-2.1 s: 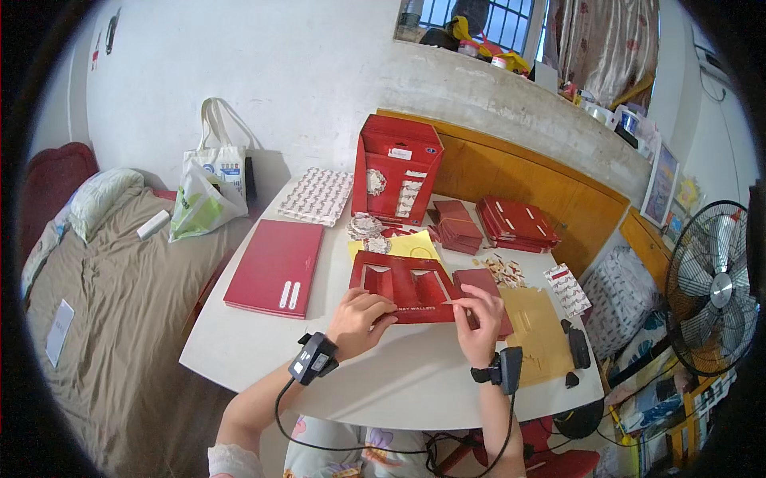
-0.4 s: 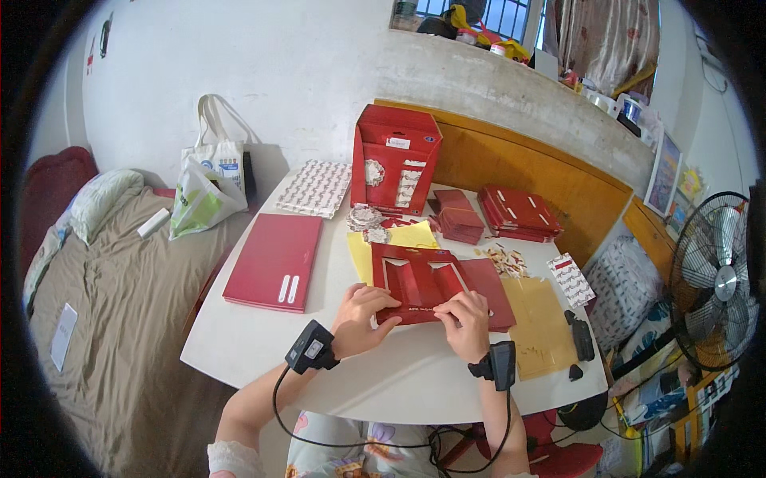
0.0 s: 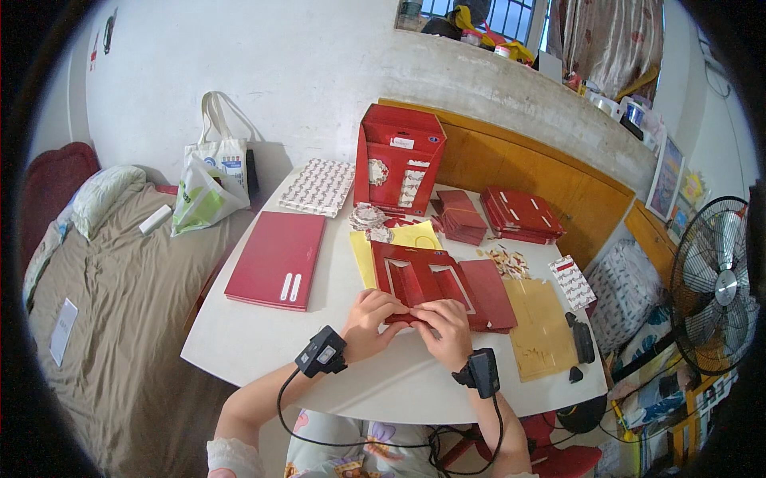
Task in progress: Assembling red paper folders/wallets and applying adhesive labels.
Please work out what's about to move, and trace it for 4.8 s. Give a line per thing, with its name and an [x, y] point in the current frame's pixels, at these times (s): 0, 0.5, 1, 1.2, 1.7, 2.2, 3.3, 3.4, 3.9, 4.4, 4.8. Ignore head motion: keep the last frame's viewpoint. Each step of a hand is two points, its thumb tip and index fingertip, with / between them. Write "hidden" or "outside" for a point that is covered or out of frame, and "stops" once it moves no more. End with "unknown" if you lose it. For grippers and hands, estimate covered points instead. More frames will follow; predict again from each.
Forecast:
left hand: [404, 325]/[404, 310] [404, 326]/[404, 318] [400, 323]/[400, 319] [401, 324]/[402, 321] [399, 323]/[403, 316] [393, 316]/[397, 312] [402, 327]/[402, 322] [402, 327]/[403, 322] [399, 324]/[401, 318] [393, 312]/[398, 299] [384, 296]/[390, 289]
right hand: [415, 323]/[414, 312] [418, 322]/[419, 318] [413, 323]/[416, 318] [415, 323]/[418, 321] [420, 322]/[422, 317] [425, 317]/[428, 317] [421, 326]/[426, 326] [420, 326]/[425, 326] [417, 323]/[420, 319] [434, 310]/[437, 306] [449, 302]/[450, 291]

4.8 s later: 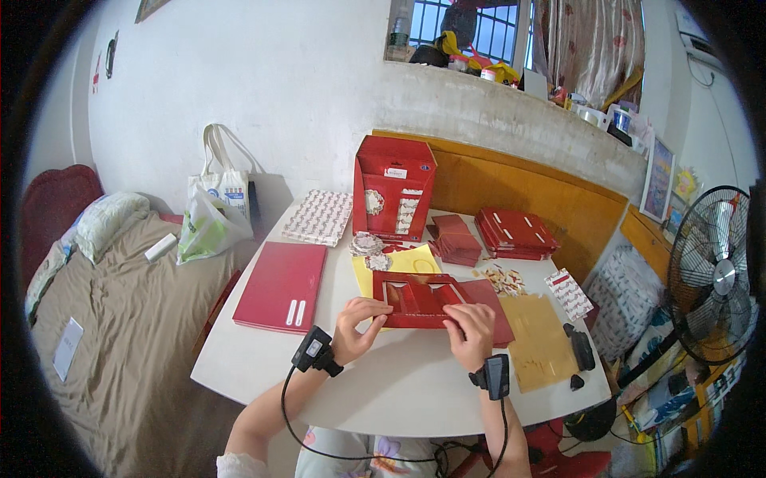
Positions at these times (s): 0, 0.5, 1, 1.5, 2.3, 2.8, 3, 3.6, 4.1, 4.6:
left hand: [384, 318]/[389, 311] [371, 304]/[377, 300] [366, 302]/[373, 299] [370, 307]/[375, 302] [369, 312]/[370, 297] [376, 318]/[378, 307] [376, 319]/[380, 310] [387, 342]/[400, 328] [392, 342]/[399, 329] [386, 342]/[388, 333]
right hand: [446, 320]/[446, 310] [473, 308]/[470, 305] [467, 307]/[466, 306] [469, 308]/[468, 310] [445, 324]/[458, 307] [451, 320]/[458, 322] [449, 324]/[458, 321] [431, 333]/[424, 324] [434, 337]/[427, 324] [432, 340]/[422, 325]

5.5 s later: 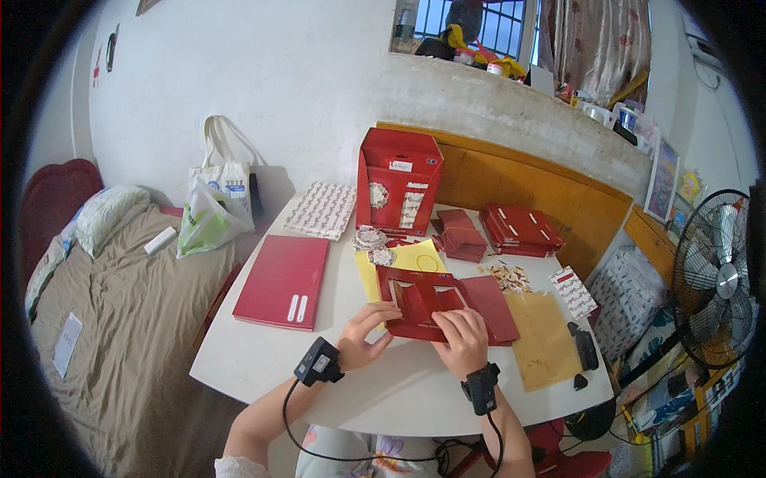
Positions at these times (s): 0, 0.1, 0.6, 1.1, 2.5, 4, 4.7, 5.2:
red cardboard wallet package with windows: [426, 301] [422, 299] [410, 289] [407, 291] [401, 293] stops
left hand: [390, 334]/[397, 317] [383, 325]/[391, 308] [354, 290]/[359, 280] [363, 311]/[364, 288] [372, 313]/[366, 306] [379, 322]/[377, 310] [383, 325]/[379, 315] [390, 330]/[388, 318]
right hand: [438, 336]/[436, 316] [439, 334]/[445, 308] [463, 314]/[467, 298] [463, 313]/[456, 302] [444, 329]/[440, 319] [449, 323]/[456, 316] [450, 322]/[457, 318] [423, 336]/[427, 312]

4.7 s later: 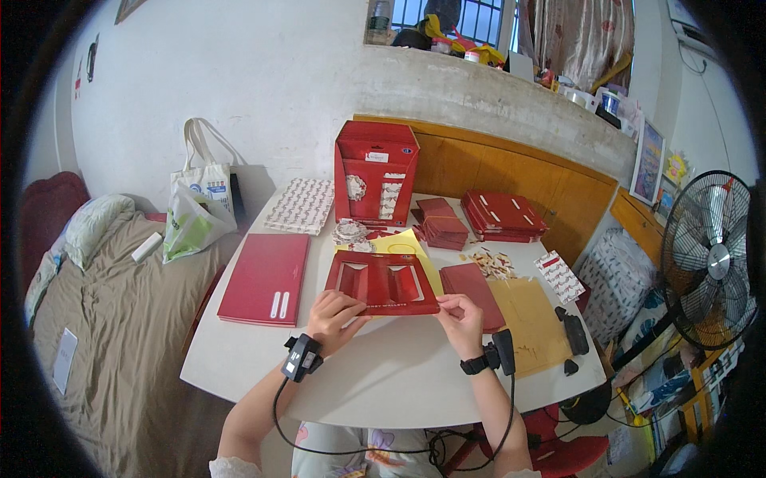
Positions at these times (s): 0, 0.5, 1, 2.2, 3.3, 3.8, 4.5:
red cardboard wallet package with windows: [382, 283] [381, 284] [381, 288] [372, 291] [378, 303] [375, 292] [377, 292]
left hand: [366, 317]/[361, 308] [374, 323]/[370, 310] [381, 334]/[376, 321] [382, 351]/[373, 283] [379, 337]/[400, 313] [380, 332]/[395, 309] [387, 336]/[399, 308]
right hand: [435, 311]/[441, 307] [407, 327]/[410, 303] [395, 337]/[389, 316] [443, 299]/[429, 292] [425, 308]/[424, 313] [413, 331]/[413, 315] [409, 333]/[402, 328]

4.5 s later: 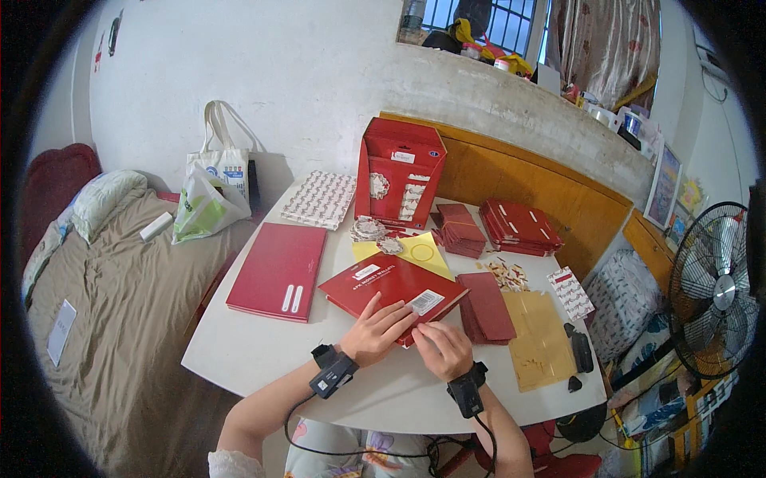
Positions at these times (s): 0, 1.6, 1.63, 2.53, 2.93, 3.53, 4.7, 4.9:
left hand: [398, 338]/[414, 312] [379, 329]/[385, 311] [380, 329]/[385, 311] [381, 335]/[401, 323] [381, 335]/[400, 324] [383, 336]/[406, 327] [384, 333]/[395, 327] [380, 333]/[399, 327]
right hand: [422, 338]/[416, 333] [444, 317]/[447, 304] [449, 314]/[454, 300] [454, 303]/[465, 283] [456, 303]/[465, 282] [438, 316]/[450, 289] [467, 305]/[467, 293] [467, 303]/[467, 290]

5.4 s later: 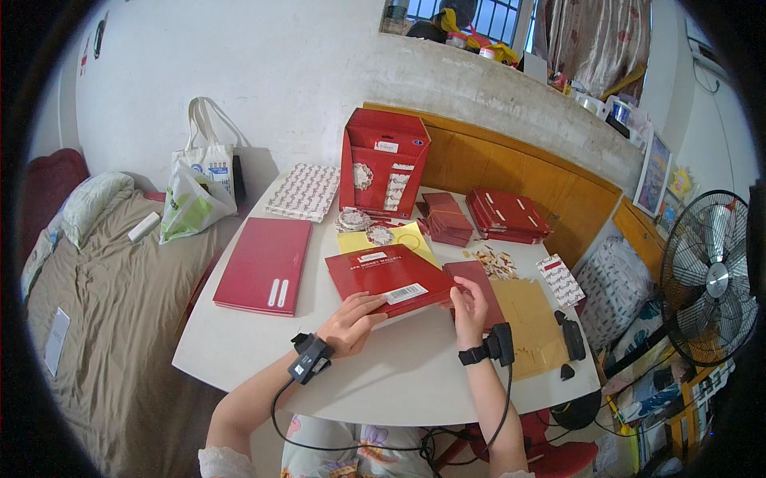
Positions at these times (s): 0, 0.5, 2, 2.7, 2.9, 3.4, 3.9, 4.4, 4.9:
left hand: [368, 322]/[383, 314] [365, 313]/[377, 302] [360, 305]/[370, 302] [357, 305]/[366, 298] [352, 302]/[365, 296] [347, 305]/[364, 293] [358, 308]/[365, 292] [360, 300]/[356, 280] [348, 294]/[350, 283]
right hand: [453, 288]/[456, 276] [450, 287]/[455, 282] [447, 293]/[442, 293] [437, 296]/[436, 284] [449, 291]/[446, 277] [455, 289]/[451, 281] [464, 285]/[458, 278] [466, 285]/[463, 277] [459, 287]/[453, 280]

